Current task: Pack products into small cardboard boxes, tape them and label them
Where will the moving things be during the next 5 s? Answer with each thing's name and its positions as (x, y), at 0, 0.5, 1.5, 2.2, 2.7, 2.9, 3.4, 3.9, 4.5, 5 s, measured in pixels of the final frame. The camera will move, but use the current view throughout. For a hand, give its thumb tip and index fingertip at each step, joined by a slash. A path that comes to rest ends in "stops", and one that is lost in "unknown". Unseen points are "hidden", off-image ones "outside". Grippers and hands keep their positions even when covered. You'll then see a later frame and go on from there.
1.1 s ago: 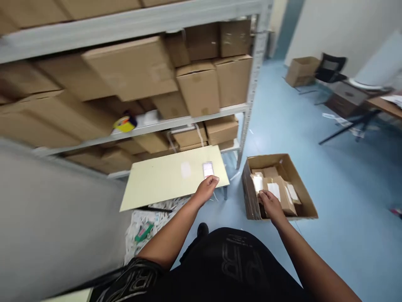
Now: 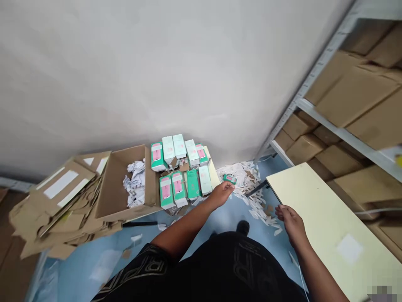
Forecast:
green and white product box: (158, 156) (158, 156) (152, 153) (192, 153) (273, 173) (309, 187) (337, 199) (333, 205) (331, 202) (332, 201)
left hand: (235, 187)/(235, 188) (204, 171)/(200, 169) (159, 160)/(148, 155) (172, 152)/(175, 143) (266, 167)/(261, 149) (297, 179)/(296, 164) (340, 199)/(339, 195) (332, 203)/(345, 202) (324, 192)/(321, 193) (329, 197)/(344, 187)

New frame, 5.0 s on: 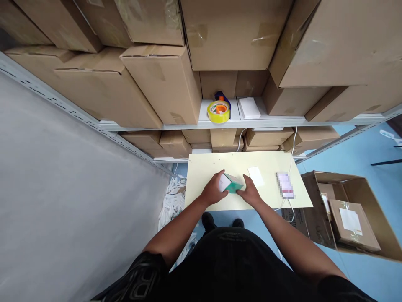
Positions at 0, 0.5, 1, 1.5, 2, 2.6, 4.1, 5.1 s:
green and white product box: (231, 183) (232, 183) (236, 187) (235, 190) (231, 185) (232, 185) (226, 179) (223, 171)
mint green bottle: hidden hidden hidden hidden hidden hidden (229, 168) (257, 184)
left hand: (227, 191)/(224, 170) (231, 191)/(233, 175) (231, 192)/(237, 184) (232, 195)/(239, 189) (228, 176)/(228, 174) (223, 189)/(227, 180) (215, 169)/(212, 161) (262, 185)/(252, 173)
right hand: (237, 190)/(241, 176) (231, 192)/(236, 183) (233, 197)/(235, 182) (230, 196)/(233, 183) (229, 195)/(234, 183) (229, 191)/(235, 180) (226, 187)/(229, 171) (271, 204)/(259, 192)

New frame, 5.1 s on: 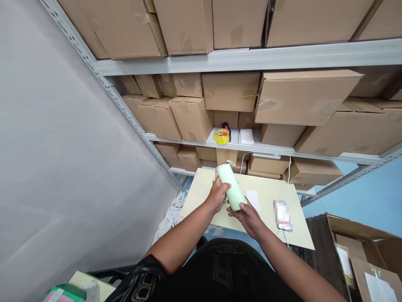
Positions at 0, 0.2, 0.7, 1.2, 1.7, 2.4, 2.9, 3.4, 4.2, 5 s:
green and white product box: (216, 180) (215, 177) (215, 177) (215, 177) (215, 177) (215, 177) (219, 190) (219, 186) stops
mint green bottle: (231, 186) (232, 185) (228, 185) (218, 182) (211, 187) (238, 182) (218, 176) (223, 180) (223, 188) hidden
left hand: (232, 185)/(230, 178) (235, 185)/(232, 179) (229, 184)/(228, 176) (219, 180)/(221, 173) (209, 182)/(222, 180) (210, 186)/(207, 184) (213, 191)/(212, 191) (215, 190)/(212, 192) (216, 191)/(214, 192) (216, 190)/(215, 176)
right hand: (238, 203)/(235, 196) (234, 206)/(235, 197) (228, 202)/(231, 194) (214, 196)/(221, 187) (232, 170)/(228, 167) (243, 173)/(253, 169) (223, 170)/(232, 169) (220, 182)/(231, 173) (221, 191)/(225, 186) (222, 198)/(220, 190)

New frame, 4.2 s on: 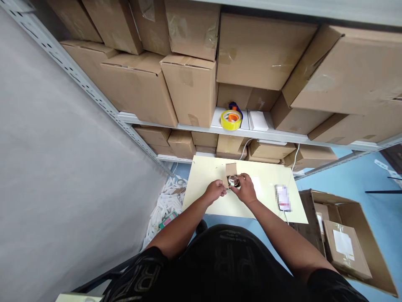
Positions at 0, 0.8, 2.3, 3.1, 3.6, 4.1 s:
green and white product box: (232, 180) (228, 181) (229, 183) (222, 179) (204, 159) (203, 161)
left hand: (227, 186)/(224, 187) (227, 185)/(222, 169) (224, 189)/(228, 185) (220, 189)/(219, 177) (203, 168)/(200, 158) (185, 193)/(187, 193)
right hand: (232, 186)/(236, 180) (233, 192)/(230, 184) (233, 185)/(235, 187) (223, 191)/(224, 179) (208, 166)/(208, 160) (235, 105)/(237, 115)

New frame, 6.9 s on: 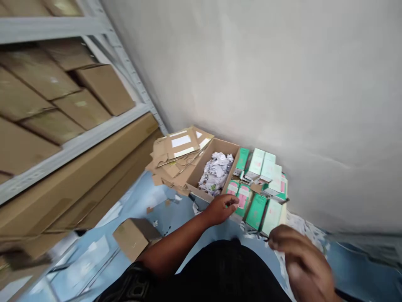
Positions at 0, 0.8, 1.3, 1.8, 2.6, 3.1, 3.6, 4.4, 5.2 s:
folding cardboard box with white stickers: (179, 145) (166, 143) (146, 127) (199, 168) outside outside outside outside outside
left hand: (235, 206)/(238, 203) (172, 159)/(174, 155) (149, 152)/(156, 147) (191, 204)/(200, 198) outside/(351, 271) outside outside outside outside
right hand: (283, 251)/(274, 240) (185, 187)/(188, 190) (178, 164)/(186, 161) (224, 193)/(227, 186) outside outside outside outside outside

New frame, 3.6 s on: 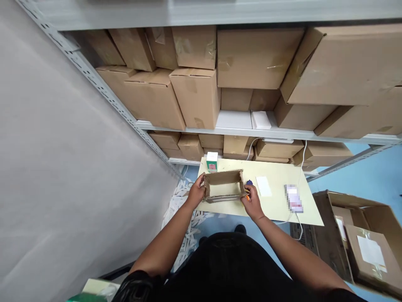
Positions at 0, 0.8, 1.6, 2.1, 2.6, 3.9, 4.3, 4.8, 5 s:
tape dispenser with yellow tape: (249, 188) (249, 188) (249, 188) (250, 196) (258, 193) (225, 186) (231, 191) stops
folding cardboard box with white stickers: (224, 186) (218, 182) (221, 184) (223, 183) (222, 187) (207, 197) stops
left hand: (206, 187)/(206, 173) (207, 179)/(204, 168) (210, 181)/(211, 178) (211, 185)/(216, 184) (214, 185)/(216, 187) (197, 181)/(200, 188) (205, 194)/(205, 201) (209, 198)/(211, 203) (211, 198)/(213, 200)
right hand: (244, 195)/(244, 187) (242, 193)/(234, 188) (235, 189)/(241, 188) (253, 198)/(257, 194) (261, 193)/(264, 191) (230, 190)/(222, 180) (235, 193)/(227, 183) stops

